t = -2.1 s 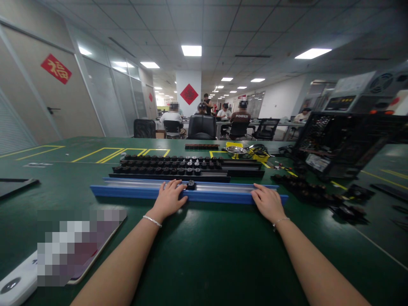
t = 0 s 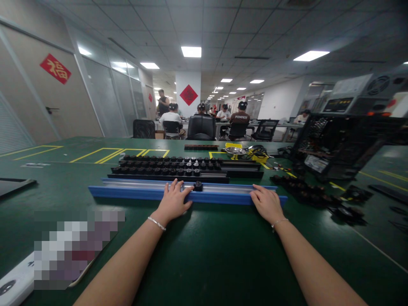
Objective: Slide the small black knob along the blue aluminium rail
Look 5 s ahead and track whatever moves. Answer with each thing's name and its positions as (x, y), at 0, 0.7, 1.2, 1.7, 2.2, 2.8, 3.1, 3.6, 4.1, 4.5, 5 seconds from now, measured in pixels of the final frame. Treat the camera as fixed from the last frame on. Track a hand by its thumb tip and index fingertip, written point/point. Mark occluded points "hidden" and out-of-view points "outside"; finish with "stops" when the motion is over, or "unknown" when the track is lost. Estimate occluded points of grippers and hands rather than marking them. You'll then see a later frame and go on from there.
small black knob: (198, 186) (201, 186) (203, 187) (204, 187) (206, 187) (205, 187) (207, 187) (207, 187) (210, 187) stops
left hand: (190, 202)/(192, 187) (194, 204)/(196, 187) (195, 204)/(198, 188) (196, 205)/(198, 188) (197, 205)/(200, 188) (203, 205)/(201, 189) (202, 205)/(201, 189) (203, 204)/(202, 189) (203, 205)/(205, 188) (204, 205)/(206, 188) (205, 206)/(208, 188)
right hand: (252, 193)/(250, 196) (252, 193)/(249, 196) (252, 193)/(250, 196) (252, 193)/(249, 196) (252, 193)/(249, 196) (252, 193)/(249, 197) (252, 193)/(248, 197) (252, 193)/(248, 196) (246, 194)/(243, 192) (224, 201)/(220, 192) (222, 202)/(217, 192)

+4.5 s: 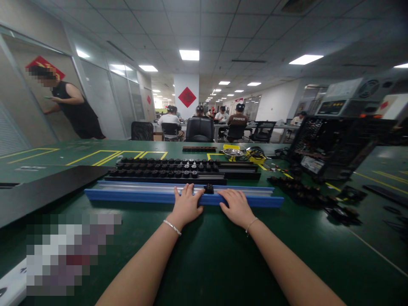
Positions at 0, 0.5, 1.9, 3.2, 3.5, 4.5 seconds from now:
small black knob: (208, 189) (210, 189) (216, 189) (227, 189) (227, 189) (232, 190)
right hand: (221, 203)/(217, 194) (219, 204)/(214, 194) (225, 204)/(219, 194) (235, 201)/(230, 195) (235, 200)/(231, 195) (236, 198)/(235, 196)

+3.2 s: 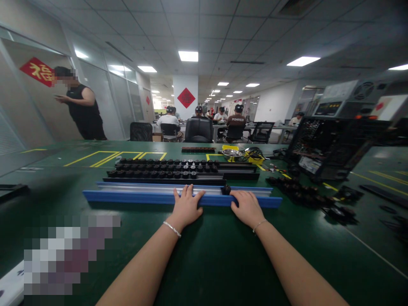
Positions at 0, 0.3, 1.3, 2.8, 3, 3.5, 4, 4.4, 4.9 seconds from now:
small black knob: (226, 190) (226, 190) (231, 190) (240, 190) (241, 190) (244, 191) (247, 190) (248, 191) (251, 191)
right hand: (234, 201)/(229, 196) (234, 201)/(230, 196) (235, 198)/(234, 196) (238, 191)/(240, 187) (239, 191)/(241, 187) (242, 191)/(244, 188) (245, 192)/(246, 188) (246, 192)/(248, 188) (248, 192)/(250, 188)

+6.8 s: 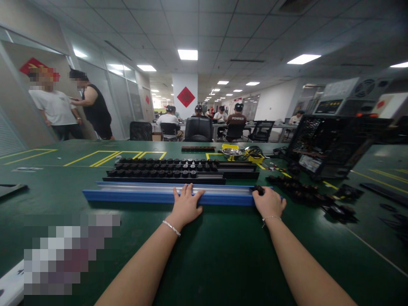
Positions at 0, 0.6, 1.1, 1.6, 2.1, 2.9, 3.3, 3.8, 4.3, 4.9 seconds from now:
small black knob: (260, 191) (263, 191) (266, 191) (270, 192) (272, 193) (275, 192) (277, 192) (280, 193) (282, 193) (304, 197)
right hand: (257, 192)/(260, 190) (261, 192)/(264, 192) (263, 192)/(267, 190) (267, 192)/(270, 191) (268, 191)/(272, 191) (270, 192)/(276, 191) (272, 191)/(278, 191) (274, 192)/(279, 191) (275, 192)/(281, 192) (297, 197)/(305, 197)

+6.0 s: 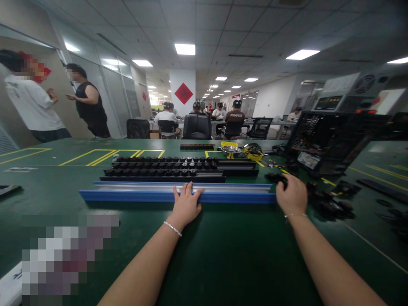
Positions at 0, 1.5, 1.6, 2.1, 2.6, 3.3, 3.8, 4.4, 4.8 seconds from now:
blue aluminium rail: (182, 193) (183, 186) (183, 186) (186, 179) stops
black rail with a row of knobs: (163, 175) (158, 168) (157, 166) (150, 183) (154, 189) (153, 194) stops
small black knob: hidden (193, 166) (193, 165) (191, 180) (192, 186) (192, 188) (192, 188) (196, 190) (198, 190)
left hand: (199, 205)/(203, 189) (208, 205)/(205, 187) (207, 205)/(204, 186) (208, 206)/(205, 195) (215, 209)/(217, 210) (201, 206)/(198, 188) (200, 208)/(198, 189) (202, 208)/(201, 191) (204, 209)/(203, 191)
right hand: (280, 184)/(281, 175) (209, 173)/(211, 173) (210, 172)/(211, 173) (211, 189)/(212, 189) (213, 195)/(213, 197) (210, 199)/(212, 199) (220, 193)/(221, 187) (223, 192)/(225, 185) (223, 192)/(224, 186)

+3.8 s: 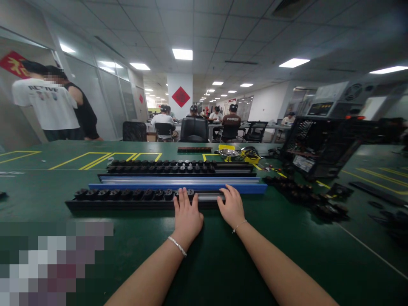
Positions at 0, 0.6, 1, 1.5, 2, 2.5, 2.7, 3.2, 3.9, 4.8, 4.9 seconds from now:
small black knob: (191, 193) (194, 195) (197, 194) (200, 194) (202, 195) (204, 194) (204, 195) (205, 195) (208, 194) (212, 195) (212, 195)
left hand: (199, 213)/(196, 194) (201, 214)/(200, 195) (202, 214)/(202, 196) (204, 214)/(205, 197) (204, 213)/(204, 200) stops
right hand: (219, 197)/(220, 191) (222, 196)/(224, 189) (221, 197)/(223, 190) (221, 197)/(222, 190) (221, 197)/(222, 190) (214, 205)/(208, 200) (214, 207)/(207, 200) (214, 207)/(207, 200) (216, 205)/(210, 201) (216, 201)/(215, 202) (217, 200)/(216, 203)

